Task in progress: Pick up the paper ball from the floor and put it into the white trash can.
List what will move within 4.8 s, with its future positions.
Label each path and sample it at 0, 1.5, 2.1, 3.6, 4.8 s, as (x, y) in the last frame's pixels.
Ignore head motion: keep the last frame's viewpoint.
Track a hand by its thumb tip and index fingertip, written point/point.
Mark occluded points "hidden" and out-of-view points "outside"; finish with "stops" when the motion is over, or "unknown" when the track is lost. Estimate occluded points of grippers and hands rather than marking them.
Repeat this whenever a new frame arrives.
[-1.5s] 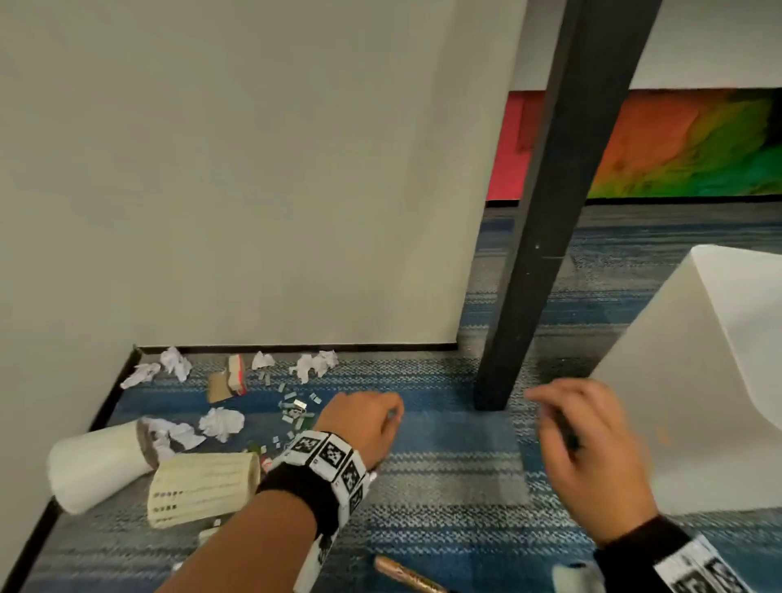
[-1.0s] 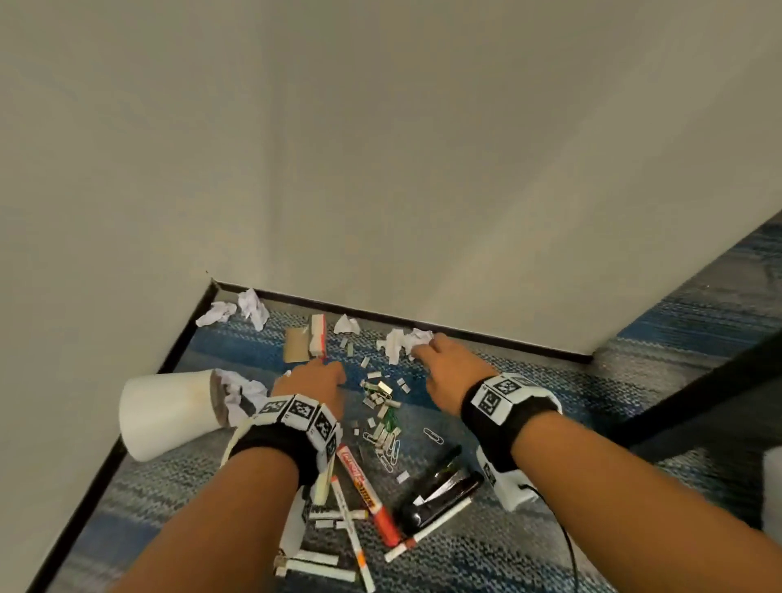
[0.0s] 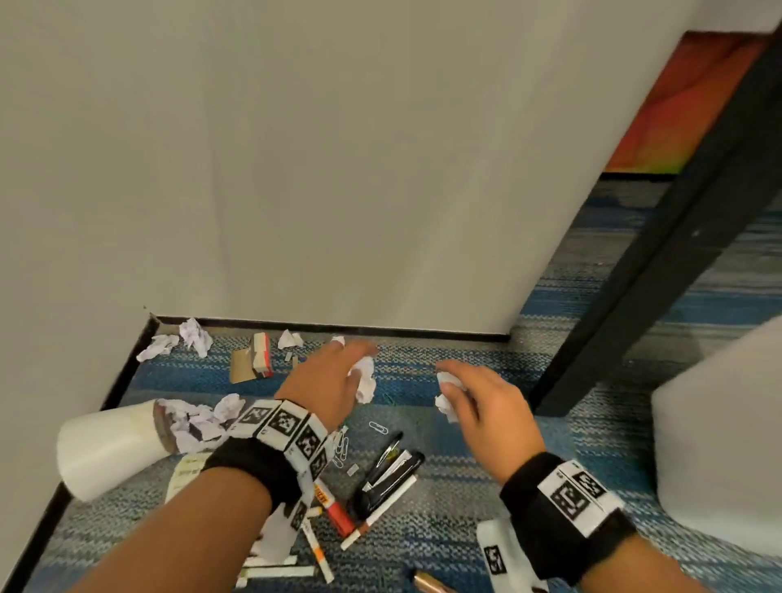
crumpled white paper wad: (189, 422) (189, 422) (199, 423) (621, 376) hidden
crumpled white paper ball: (229, 407) (229, 407) (229, 407) outside hidden
left hand: (360, 368)/(376, 343) (419, 432)/(432, 424) (186, 433)/(193, 416) (617, 425)/(640, 416) (415, 438)/(427, 431)
right hand: (445, 385)/(433, 365) (498, 503)/(484, 474) (268, 398)/(248, 391) outside (759, 448)/outside

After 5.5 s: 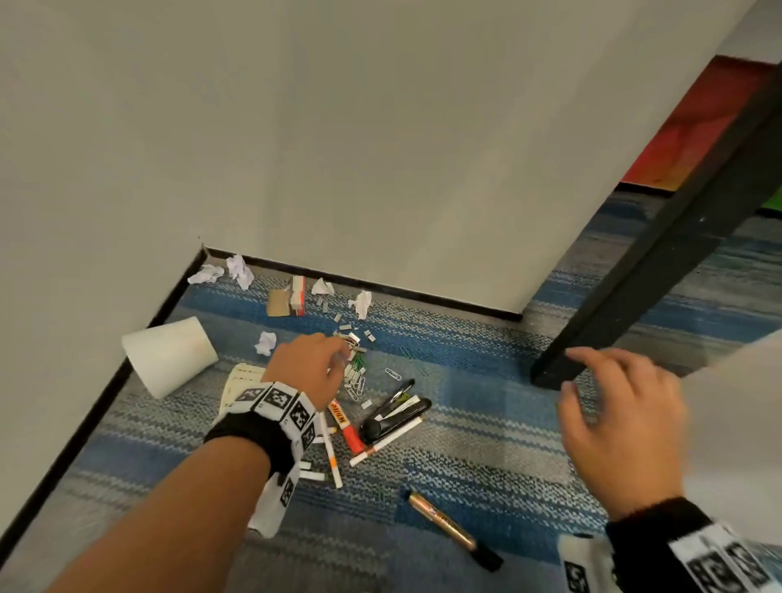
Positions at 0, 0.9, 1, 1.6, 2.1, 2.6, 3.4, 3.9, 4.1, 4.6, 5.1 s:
crumpled white paper ball: (360, 303) (349, 313) (341, 314) (497, 296) outside hidden hidden hidden hidden hidden hidden
small crumpled paper ball: (321, 287) (321, 287) (321, 287) (321, 287) (321, 287) (321, 287) (321, 288) (321, 288) (321, 287) (526, 306) outside
crumpled white paper ball: (240, 271) (240, 271) (240, 271) (240, 271) (240, 271) (240, 271) (240, 271) (236, 265) (253, 254) (439, 265) outside
small crumpled paper ball: (265, 344) (267, 337) (268, 343) (360, 277) outside hidden hidden hidden hidden hidden hidden
left hand: (341, 358)/(351, 354) (266, 348)/(280, 319) (266, 353)/(283, 335) (361, 289)/(378, 286) outside (678, 343)/(690, 345) (226, 289)/(237, 278) (256, 293)/(247, 270) (261, 275)/(261, 266) (426, 277)/(453, 265) outside
right hand: (583, 390)/(585, 360) (361, 314)/(359, 307) (349, 319)/(351, 313) (492, 313)/(489, 288) outside outside (322, 300)/(307, 278) (329, 302)/(326, 292) (336, 298)/(329, 292) (529, 319)/(513, 290) outside

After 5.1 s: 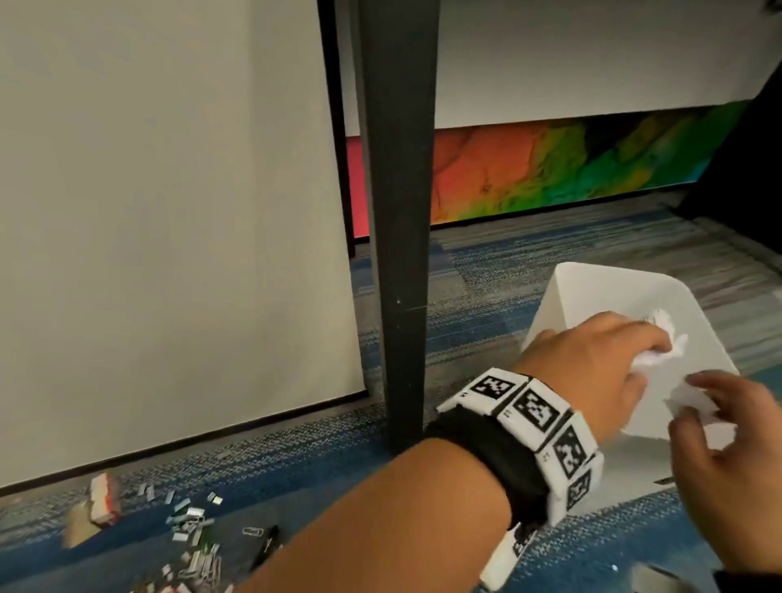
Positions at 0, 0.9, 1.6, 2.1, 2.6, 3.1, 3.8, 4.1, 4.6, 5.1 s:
crumpled white paper ball: outside outside outside (36, 509) (55, 500) (74, 490) (134, 468) (185, 444) (509, 370) hidden
crumpled paper scrap: hidden hidden hidden hidden hidden hidden (202, 454) (287, 427) (676, 349) hidden
red and white staple box: (94, 507) (94, 507) (94, 507) (94, 507) (121, 498) (122, 504) (211, 498) stops
left hand: (636, 379)/(662, 349) (106, 479)/(121, 469) (3, 548)/outside (36, 514)/(31, 521) (86, 500)/(91, 492) (86, 487)/(73, 503) (136, 429)/(149, 445) (212, 448)/(200, 447) (514, 354)/(525, 354) (595, 419)/(629, 389)
right hand: (679, 404)/(683, 376) (226, 488)/(217, 478) outside/(186, 567) (144, 554)/(134, 544) (141, 560)/(136, 551) (113, 537)/(101, 508) (200, 441)/(204, 446) (289, 426)/(272, 427) (659, 351)/(658, 317) (683, 406)/(684, 372)

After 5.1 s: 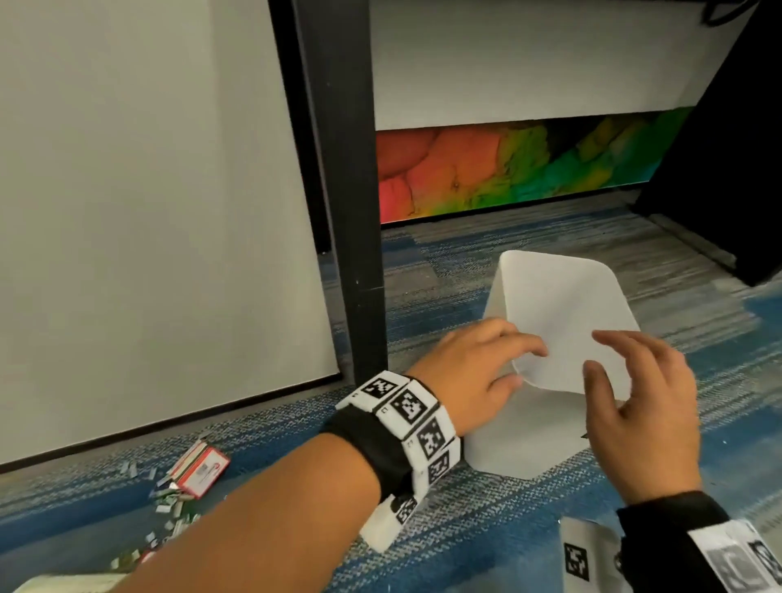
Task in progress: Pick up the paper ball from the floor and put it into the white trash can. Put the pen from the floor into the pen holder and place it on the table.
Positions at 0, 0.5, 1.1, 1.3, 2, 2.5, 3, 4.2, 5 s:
red and white staple box: (199, 470) (199, 470) (167, 469) (175, 473) (189, 469) stops
cream mesh pen holder: (67, 584) (67, 584) (67, 584) (67, 584) outside (73, 567) (194, 472) (238, 463) (278, 463)
left hand: (517, 376)/(544, 350) (204, 501)/(223, 499) (163, 531)/(179, 518) (182, 527)/(193, 521) outside/(32, 564) (83, 545)/(82, 484) (220, 515)/(185, 439) (258, 508)/(220, 440) (209, 543)/(200, 545)
right hand: (587, 363)/(590, 336) (292, 512)/(282, 497) (176, 494)/(194, 452) (178, 500)/(193, 457) outside/(64, 546) (59, 588)/(80, 513) (201, 521)/(218, 459) (234, 512)/(261, 415) (284, 474)/(304, 449)

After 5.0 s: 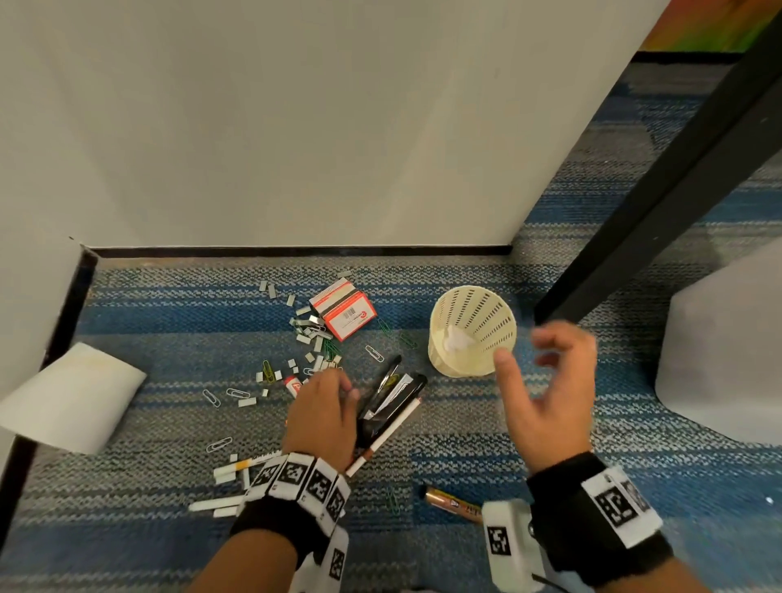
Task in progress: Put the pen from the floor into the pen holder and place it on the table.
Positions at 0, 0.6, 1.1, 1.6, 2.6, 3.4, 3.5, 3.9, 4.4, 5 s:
white pen with orange band: hidden (299, 473) (307, 476) (450, 308) hidden hidden hidden hidden hidden hidden
white pen with brown band: (384, 437) (377, 456) (393, 434) (531, 316) hidden hidden hidden hidden hidden hidden
gold marker with black cap: (455, 504) (455, 504) (455, 504) (455, 504) (431, 480) (536, 325) (518, 324) (470, 371) stops
white pen with green end: hidden (234, 512) hidden hidden (282, 544) (424, 284) (445, 275) (455, 327) stops
left hand: (360, 390)/(352, 389) (325, 467)/(344, 451) (322, 475)/(346, 461) (450, 305)/(454, 296) (277, 530)/(298, 495) (440, 300)/(447, 296) (459, 286)/(460, 283) (407, 323)/(418, 326) (239, 465)/(245, 458) (249, 497)/(253, 489)
right hand: (494, 355)/(524, 331) (397, 469)/(391, 444) (393, 449)/(396, 443) (508, 318)/(507, 312) (423, 498)/(417, 478) (554, 306)/(558, 272) (533, 308)/(539, 277) (501, 353)/(497, 343) (314, 466)/(300, 454) (319, 451)/(305, 431)

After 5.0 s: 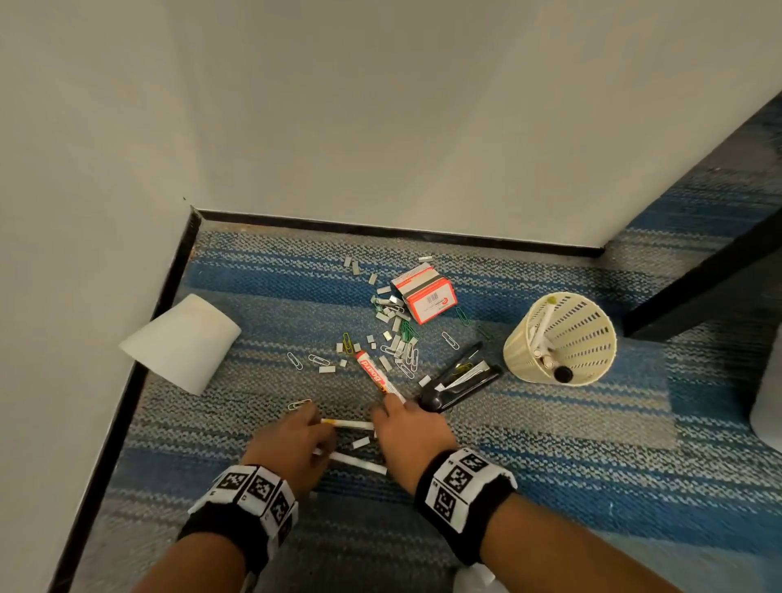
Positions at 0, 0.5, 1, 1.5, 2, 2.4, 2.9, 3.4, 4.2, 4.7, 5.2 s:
cream mesh pen holder: (561, 340) (561, 340) (561, 340) (561, 340) (561, 340) (561, 340) (561, 340) (561, 340) outside hidden hidden
gold marker with black cap: (560, 369) (560, 369) (560, 369) (560, 369) (560, 369) (560, 369) (560, 369) (560, 369) outside hidden hidden
white pen with green end: (544, 324) (544, 324) (544, 324) (544, 324) (544, 324) (544, 324) (544, 324) (544, 324) outside hidden hidden
white pen with yellow end: (348, 424) (403, 420) (648, 338) (584, 377) (584, 377) (584, 377) (584, 377) (632, 331) outside hidden hidden
thin white pen: (357, 463) (364, 484) (531, 327) hidden hidden hidden hidden hidden hidden hidden hidden
red whiteboard marker: (380, 377) (380, 377) (380, 377) (380, 377) (380, 377) (374, 367) (463, 361) (570, 352) outside hidden hidden
left hand: (327, 456)/(329, 450) (330, 492)/(331, 470) (462, 343)/(468, 349) (543, 343)/(556, 320) (353, 391)/(356, 388) (361, 397)/(358, 389) (466, 346)/(462, 320) (531, 375)/(521, 316) outside unknown
right hand: (395, 425)/(380, 404) (408, 424)/(402, 415) (665, 325)/(648, 325) (625, 366)/(623, 350) (427, 427)/(421, 417) (395, 404)/(375, 370) (438, 378)/(444, 360) (612, 332)/(617, 308) (767, 194)/outside unknown

